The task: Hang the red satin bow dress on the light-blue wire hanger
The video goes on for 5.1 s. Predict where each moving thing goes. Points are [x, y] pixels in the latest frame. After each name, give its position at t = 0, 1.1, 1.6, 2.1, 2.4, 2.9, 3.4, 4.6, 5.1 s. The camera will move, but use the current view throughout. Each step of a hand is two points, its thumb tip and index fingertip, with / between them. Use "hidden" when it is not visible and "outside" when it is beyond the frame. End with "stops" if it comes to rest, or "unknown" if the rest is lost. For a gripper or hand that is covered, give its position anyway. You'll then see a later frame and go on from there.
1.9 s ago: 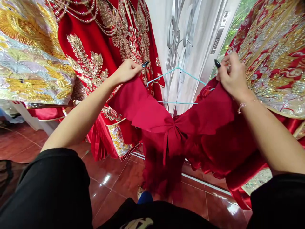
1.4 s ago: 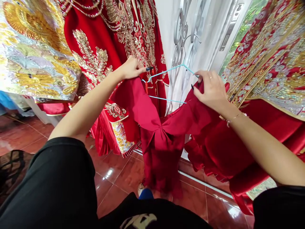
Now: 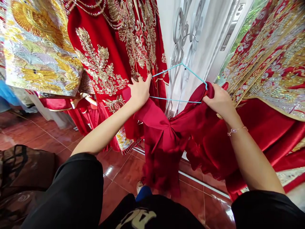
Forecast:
red satin bow dress: [167, 137] [169, 132] [169, 134] [165, 149] [158, 155] [160, 155] [154, 151] [173, 160] [168, 156]
left hand: [144, 88]/[149, 75] [140, 78]/[144, 73] [142, 80]/[145, 83] unknown
right hand: [203, 97]/[205, 88] [221, 94]/[221, 93] [218, 113]/[222, 112] [198, 124]/[203, 119] [190, 126]/[190, 122] [198, 129]/[195, 131] [192, 130]/[190, 133] unknown

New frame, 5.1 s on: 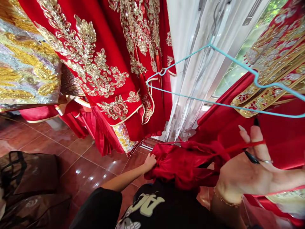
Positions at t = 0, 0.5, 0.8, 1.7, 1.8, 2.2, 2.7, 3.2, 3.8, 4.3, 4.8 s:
red satin bow dress: [183, 163] [182, 162] [183, 159] [172, 159] [170, 156] [173, 146] [178, 146] [184, 145] [184, 146] [182, 146] [185, 145]
light-blue wire hanger: [211, 75] [211, 75] [211, 75] [197, 75] [195, 75] [205, 75] [208, 74] stops
left hand: [161, 165]/[161, 160] [143, 142]/[149, 143] [138, 136]/[140, 128] [135, 130]/[133, 123] [134, 128]/[132, 120] [137, 100]/[135, 93] [159, 78]/[156, 84] [142, 115]/[146, 113] [151, 153]/[142, 152] [125, 108]/[126, 104] [133, 97]/[124, 95]
right hand: [257, 158]/outside [259, 151]/outside [271, 138]/outside [234, 99]/[236, 69] [233, 90]/[234, 77] [249, 78]/[255, 80] [247, 81]/[252, 83] [253, 114]/[280, 100] [219, 131]/[221, 129] [256, 117]/[260, 107] [281, 111]/[275, 101]

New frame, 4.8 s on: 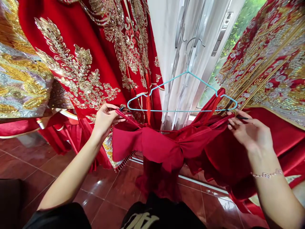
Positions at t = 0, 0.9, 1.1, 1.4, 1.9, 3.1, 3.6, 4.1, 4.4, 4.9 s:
red satin bow dress: [169, 153] [169, 151] [169, 149] [173, 146] [175, 148] [166, 147] [166, 149] [169, 139] [171, 147] [168, 146]
left hand: [123, 110]/[115, 108] [129, 104]/[112, 88] [132, 99]/[116, 81] [139, 99]/[122, 78] [144, 101]/[124, 78] [133, 117]/[138, 113] [125, 101]/[124, 110] [149, 70]/[138, 83] [173, 88]/[153, 91] [152, 99]/[158, 82]
right hand: [242, 120]/[237, 112] [245, 115]/[255, 106] [247, 109]/[257, 100] [249, 96]/[254, 85] [239, 78]/[240, 76] unknown

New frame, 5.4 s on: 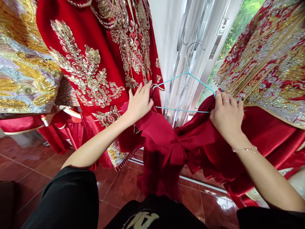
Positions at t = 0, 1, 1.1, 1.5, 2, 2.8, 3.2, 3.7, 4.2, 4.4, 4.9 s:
red satin bow dress: [169, 146] [168, 146] [168, 145] [170, 140] [171, 133] [170, 133] [166, 155] [175, 165] [176, 166] [175, 167] [173, 169]
left hand: [149, 100]/[153, 83] [148, 100]/[152, 89] [147, 99]/[151, 87] [140, 91]/[145, 90] [139, 82]/[140, 79] [130, 87]/[138, 84] [125, 125]/[132, 128] [132, 143]/[136, 144] [137, 140]/[141, 140] [139, 139]/[142, 139] [142, 144]/[143, 141]
right hand: [214, 106]/[217, 91] [215, 104]/[216, 96] [216, 103]/[218, 98] [226, 96]/[227, 96] unknown

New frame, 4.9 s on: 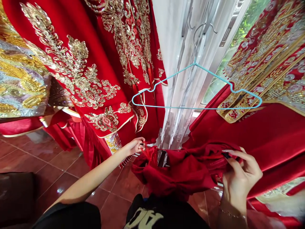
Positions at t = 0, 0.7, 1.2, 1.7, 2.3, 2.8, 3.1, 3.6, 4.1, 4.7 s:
red satin bow dress: [176, 170] [169, 170] [170, 177] [183, 162] [180, 147] [184, 151] [183, 153] [180, 155] [171, 152] [172, 152]
left hand: [144, 144]/[145, 141] [176, 148]/[170, 155] [182, 156]/[181, 165] [136, 136]/[122, 117] [136, 97]/[112, 63] [157, 100]/[163, 70] [156, 102]/[164, 81] [147, 100]/[150, 90] unknown
right hand: [227, 154]/[231, 153] [194, 153]/[196, 141] [178, 151]/[174, 146] unknown

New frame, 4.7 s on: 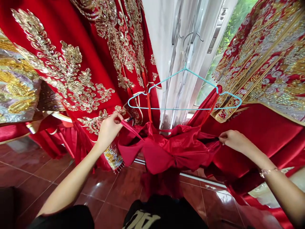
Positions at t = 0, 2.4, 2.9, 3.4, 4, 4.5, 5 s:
red satin bow dress: [167, 153] [174, 143] [168, 145] [170, 141] [171, 147] [167, 143] [170, 141]
left hand: [128, 121]/[124, 121] [141, 105]/[143, 89] [126, 104]/[123, 112] [141, 80]/[132, 91] [164, 79]/[157, 82] [148, 100]/[158, 84] [147, 99]/[156, 82]
right hand: [219, 139]/[220, 143] [262, 89]/[281, 72] [235, 106]/[235, 99] [233, 77]/[234, 76] [204, 74]/[204, 76] [208, 106]/[212, 87] [211, 106]/[213, 92]

